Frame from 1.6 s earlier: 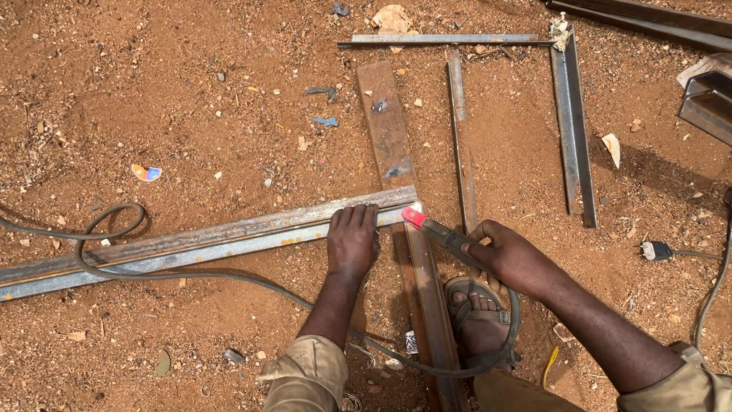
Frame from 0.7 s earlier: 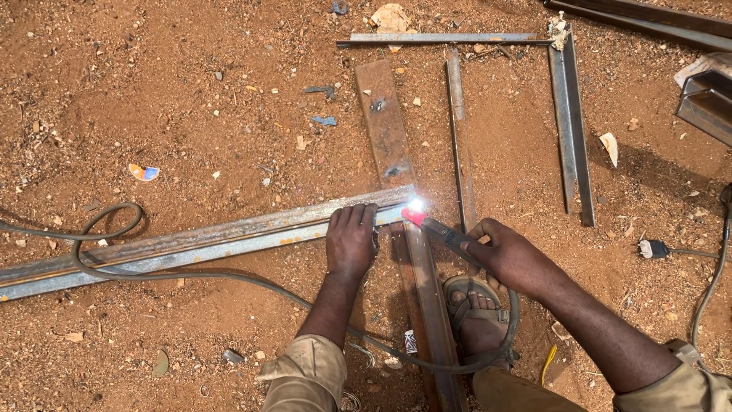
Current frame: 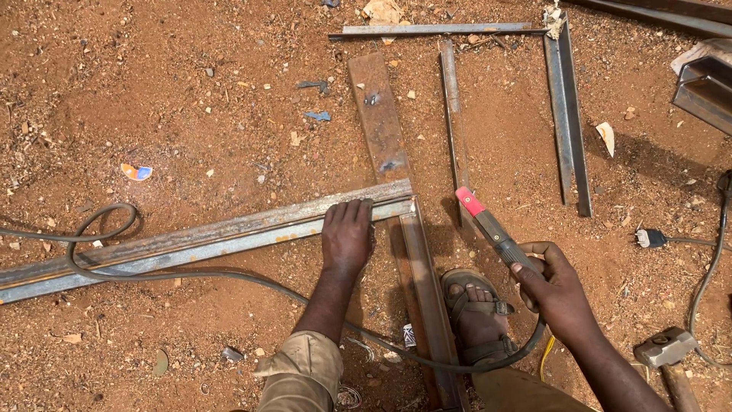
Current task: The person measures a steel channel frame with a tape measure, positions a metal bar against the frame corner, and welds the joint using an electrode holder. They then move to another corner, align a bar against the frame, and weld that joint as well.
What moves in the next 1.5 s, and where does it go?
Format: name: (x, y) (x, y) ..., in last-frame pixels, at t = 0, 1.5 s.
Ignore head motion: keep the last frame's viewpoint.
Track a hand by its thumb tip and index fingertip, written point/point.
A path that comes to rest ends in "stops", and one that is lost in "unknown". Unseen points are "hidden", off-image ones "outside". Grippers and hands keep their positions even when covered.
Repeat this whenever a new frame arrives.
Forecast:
electrode holder with red tip: (494, 232) (575, 242)
left hand: (357, 218)/(366, 200) (338, 212)/(346, 194)
right hand: (516, 268)/(518, 252) (556, 288)/(553, 261)

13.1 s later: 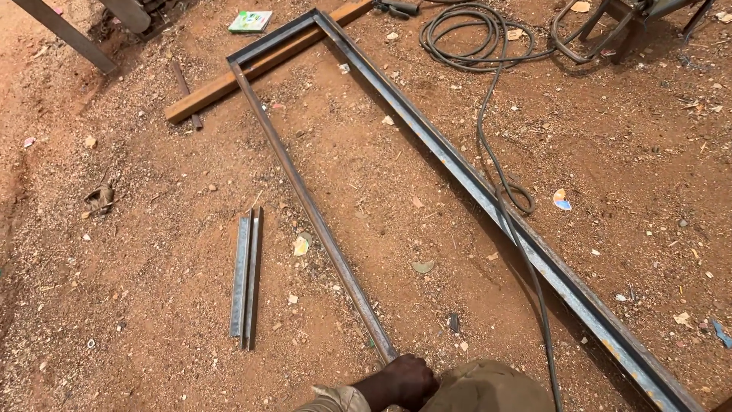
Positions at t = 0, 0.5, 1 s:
left hand: (423, 400)/(425, 393) (393, 373)/(408, 358) unknown

